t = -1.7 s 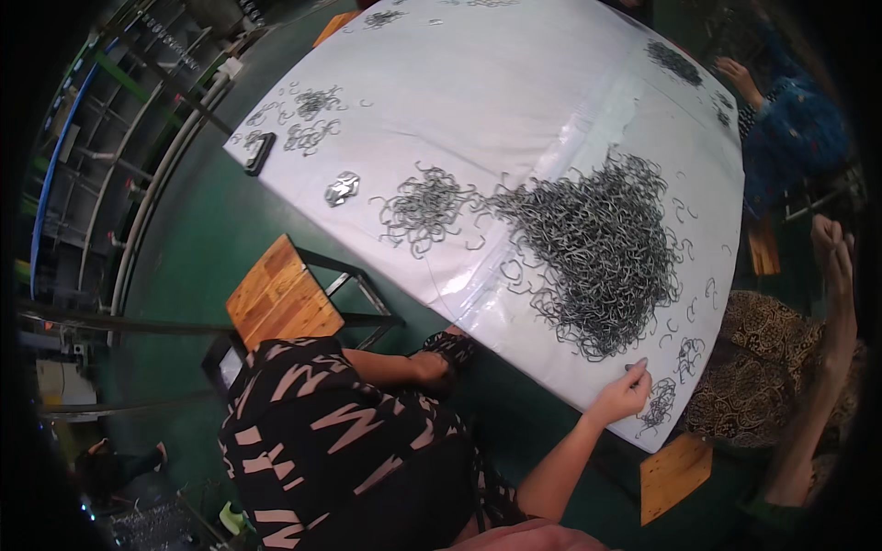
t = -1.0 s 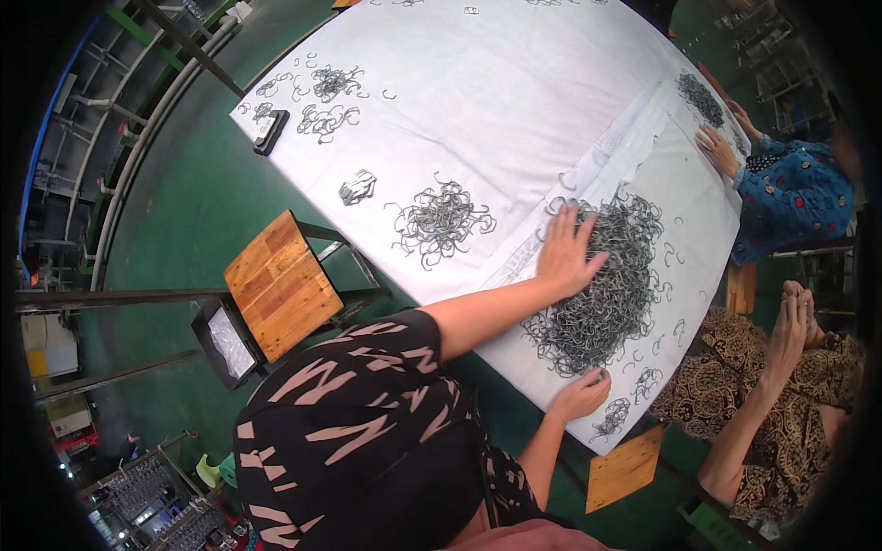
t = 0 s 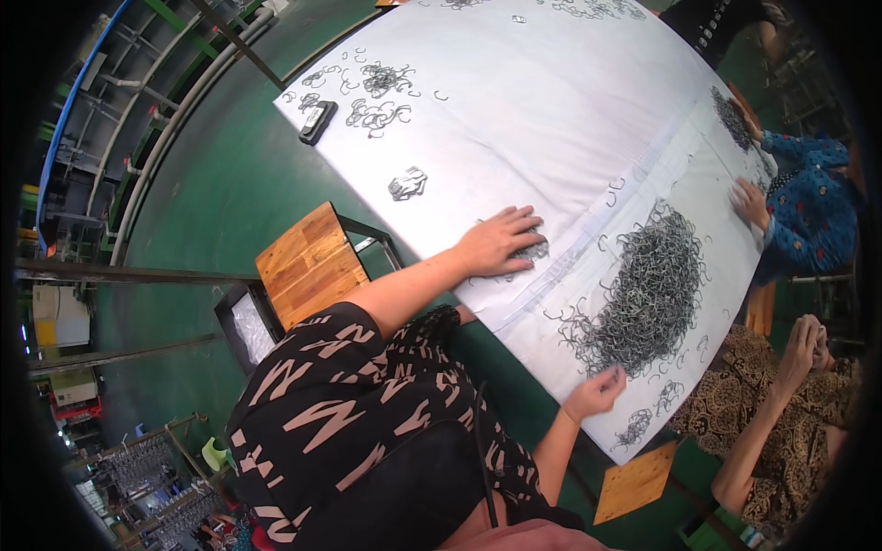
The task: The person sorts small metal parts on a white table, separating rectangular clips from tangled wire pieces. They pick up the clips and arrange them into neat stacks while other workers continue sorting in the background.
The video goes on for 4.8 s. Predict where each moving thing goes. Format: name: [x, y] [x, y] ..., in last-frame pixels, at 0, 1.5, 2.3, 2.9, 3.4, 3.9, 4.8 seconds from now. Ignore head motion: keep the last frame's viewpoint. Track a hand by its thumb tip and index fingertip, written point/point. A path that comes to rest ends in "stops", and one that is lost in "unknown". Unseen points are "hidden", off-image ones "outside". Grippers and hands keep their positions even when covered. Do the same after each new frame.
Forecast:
small pile of wire hooks: [521, 245] [514, 247] [533, 224] [537, 251] [528, 261] [521, 273] [521, 273]
left hand: [529, 267]/[542, 238] [497, 241]/[517, 216] [526, 211]/[539, 189] [533, 232]/[550, 203] [522, 250]/[538, 223] [603, 225]/[613, 201] [525, 30]/[524, 17]
right hand: [610, 367]/[618, 363] [416, 396]/[412, 401] [374, 366]/[381, 364] [386, 346]/[383, 354] [392, 365]/[382, 370] [485, 384]/[485, 388] [463, 265]/[495, 268]

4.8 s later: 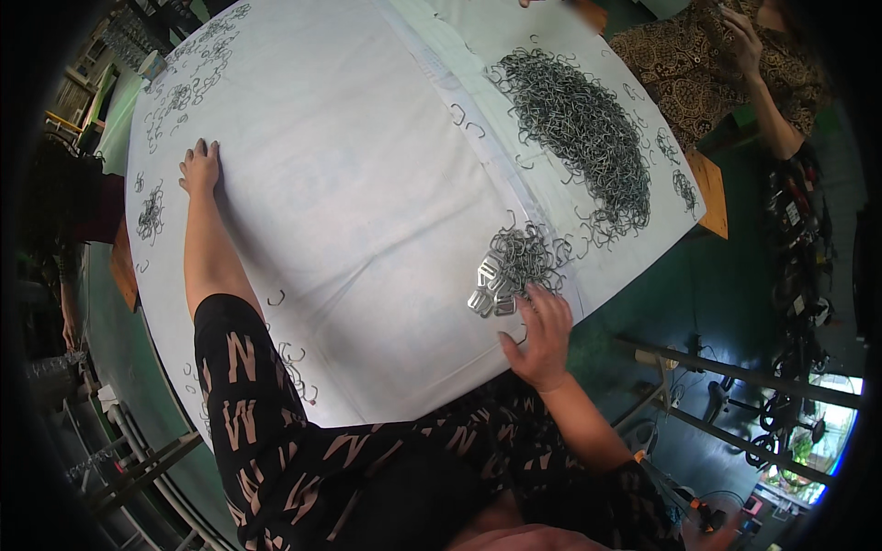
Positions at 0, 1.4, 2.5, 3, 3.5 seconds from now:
rectangular metal clip: hidden [605, 285] [578, 266] [573, 263] [478, 198]
left hand: [215, 142]/[200, 137] [463, 122]/[467, 122] [564, 255]/[558, 247] [556, 252]/[554, 249] [476, 191]/[470, 192]
right hand: [503, 330]/[520, 296] [585, 278]/[582, 272] [562, 268]/[565, 259] [557, 267]/[562, 259] [640, 183]/[638, 180]

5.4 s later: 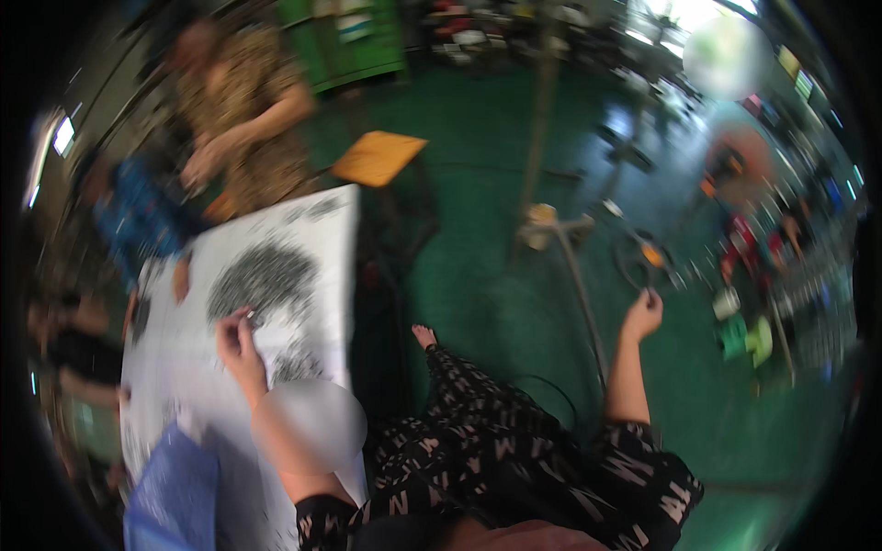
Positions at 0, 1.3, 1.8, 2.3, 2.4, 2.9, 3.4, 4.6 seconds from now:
rectangular metal clip: [249, 317] [690, 298] [735, 306] hidden hidden hidden hidden hidden
hanging chain of clips and hooks: hidden [765, 244] [776, 249] [765, 232] [762, 227] [744, 240] hidden hidden
rectangular metal clip: hidden hidden hidden [743, 262] [742, 259] [620, 288] [474, 314] [378, 311]
left hand: [246, 318]/[246, 318] [683, 294]/[682, 290] [731, 306]/[730, 298] [639, 245]/[635, 238] [593, 240]/[588, 234] [396, 265]/[396, 265] [289, 314]/[292, 312] [338, 338]/[332, 335]
right hand: [650, 291]/[653, 291] [739, 285]/[738, 284] [742, 304]/[740, 305] [741, 270]/[738, 272] [742, 265]/[739, 267] [722, 293]/[719, 294] [468, 319]/[466, 311] [381, 317]/[374, 305]

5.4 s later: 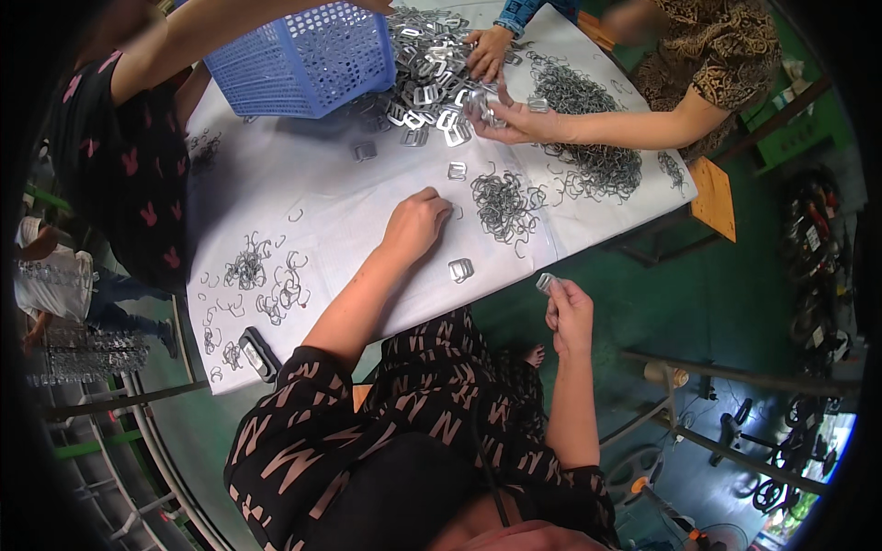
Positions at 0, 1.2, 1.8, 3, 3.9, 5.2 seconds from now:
rectangular metal clip: [547, 284] [475, 261] [501, 236] [592, 252] [598, 269] [658, 453]
rectangular metal clip: [460, 270] hidden [467, 245] [574, 262] [582, 279] [640, 456]
left hand: [447, 215]/[448, 213] [464, 257]/[461, 251] [460, 243]/[458, 239] [517, 135]/[514, 134] [576, 263]/[575, 255] [657, 447]/[662, 445]
right hand: [551, 279]/[546, 287] [470, 279]/[477, 265] [497, 241]/[503, 237] [588, 256]/[593, 248] [595, 281]/[597, 275] outside

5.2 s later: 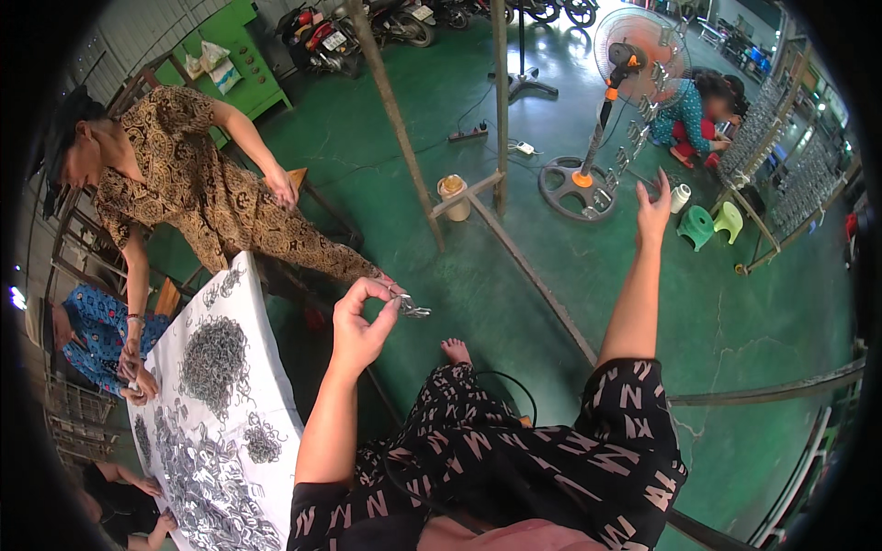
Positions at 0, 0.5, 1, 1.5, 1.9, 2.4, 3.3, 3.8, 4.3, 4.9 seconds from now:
hanging chain of clips and hooks: [639, 135] [635, 142] [660, 155] [653, 152] [661, 150] hidden hidden hidden hidden hidden
rectangular metal clip: [402, 298] [510, 269] [617, 250] hidden hidden hidden hidden hidden hidden hidden
rectangular metal clip: [418, 311] [515, 291] [620, 267] [615, 249] hidden hidden hidden hidden hidden hidden
left hand: [396, 302]/[388, 301] [504, 271]/[499, 267] [619, 251]/[613, 245] [602, 246]/[595, 229] [504, 284]/[500, 270] [377, 410]/[370, 403] [321, 524]/[305, 544] outside [265, 486]/[262, 489] [287, 528]/[278, 532]
right hand: [638, 183]/[655, 171] [631, 175]/[628, 169] [637, 231]/[635, 224] [636, 221]/[635, 216] [653, 186]/[656, 182] [626, 211]/[632, 205] [314, 488]/[280, 478] [282, 466]/[256, 442] [280, 463]/[260, 453] [281, 466]/[271, 461]

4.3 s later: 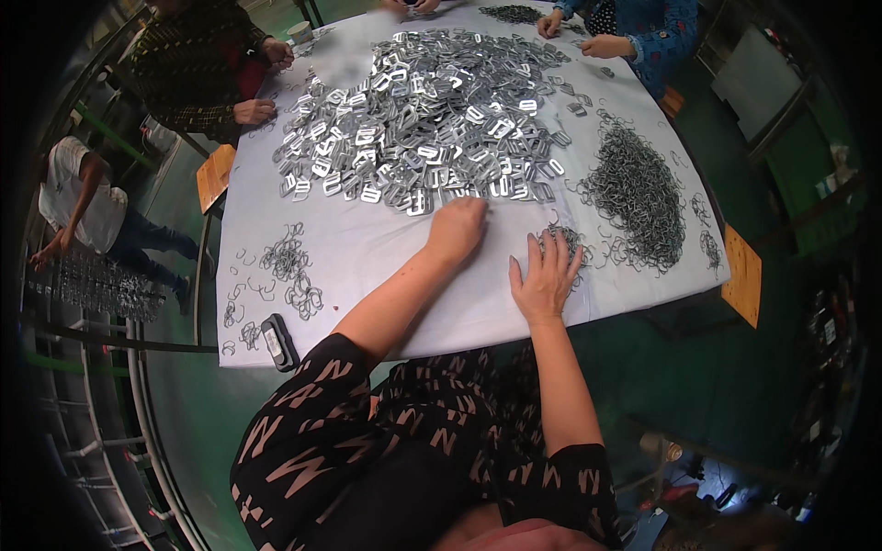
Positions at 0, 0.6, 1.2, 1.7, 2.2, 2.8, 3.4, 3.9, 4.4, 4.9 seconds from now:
rectangular metal clip: [462, 234] [462, 234] [478, 268] [476, 276] [471, 290] stops
rectangular metal clip: hidden [459, 261] [459, 261] [438, 262] [419, 298] stops
rectangular metal clip: hidden hidden hidden hidden [397, 217] [423, 255] [419, 294] stops
rectangular metal clip: hidden hidden hidden hidden hidden hidden [404, 205] [402, 248] [417, 290] [417, 290]
rectangular metal clip: hidden hidden hidden hidden hidden hidden hidden [412, 199] [416, 198] [454, 246]
left hand: [484, 217]/[478, 208] [417, 219]/[412, 203] [438, 258]/[446, 239] [447, 280]/[438, 261] [415, 248]/[400, 231] [417, 261]/[419, 238] [416, 220]/[403, 200] [420, 261]/[407, 237] [414, 208]/[406, 196] [438, 245]/[439, 239]
right hand: [515, 261]/[533, 238] [512, 264]/[522, 253] [480, 286]/[481, 257] [480, 294]/[490, 265] [474, 304]/[483, 277] [477, 305]/[489, 276] [480, 304]/[490, 276] [480, 304]/[490, 278] [481, 302]/[491, 278] [477, 306]/[495, 267]

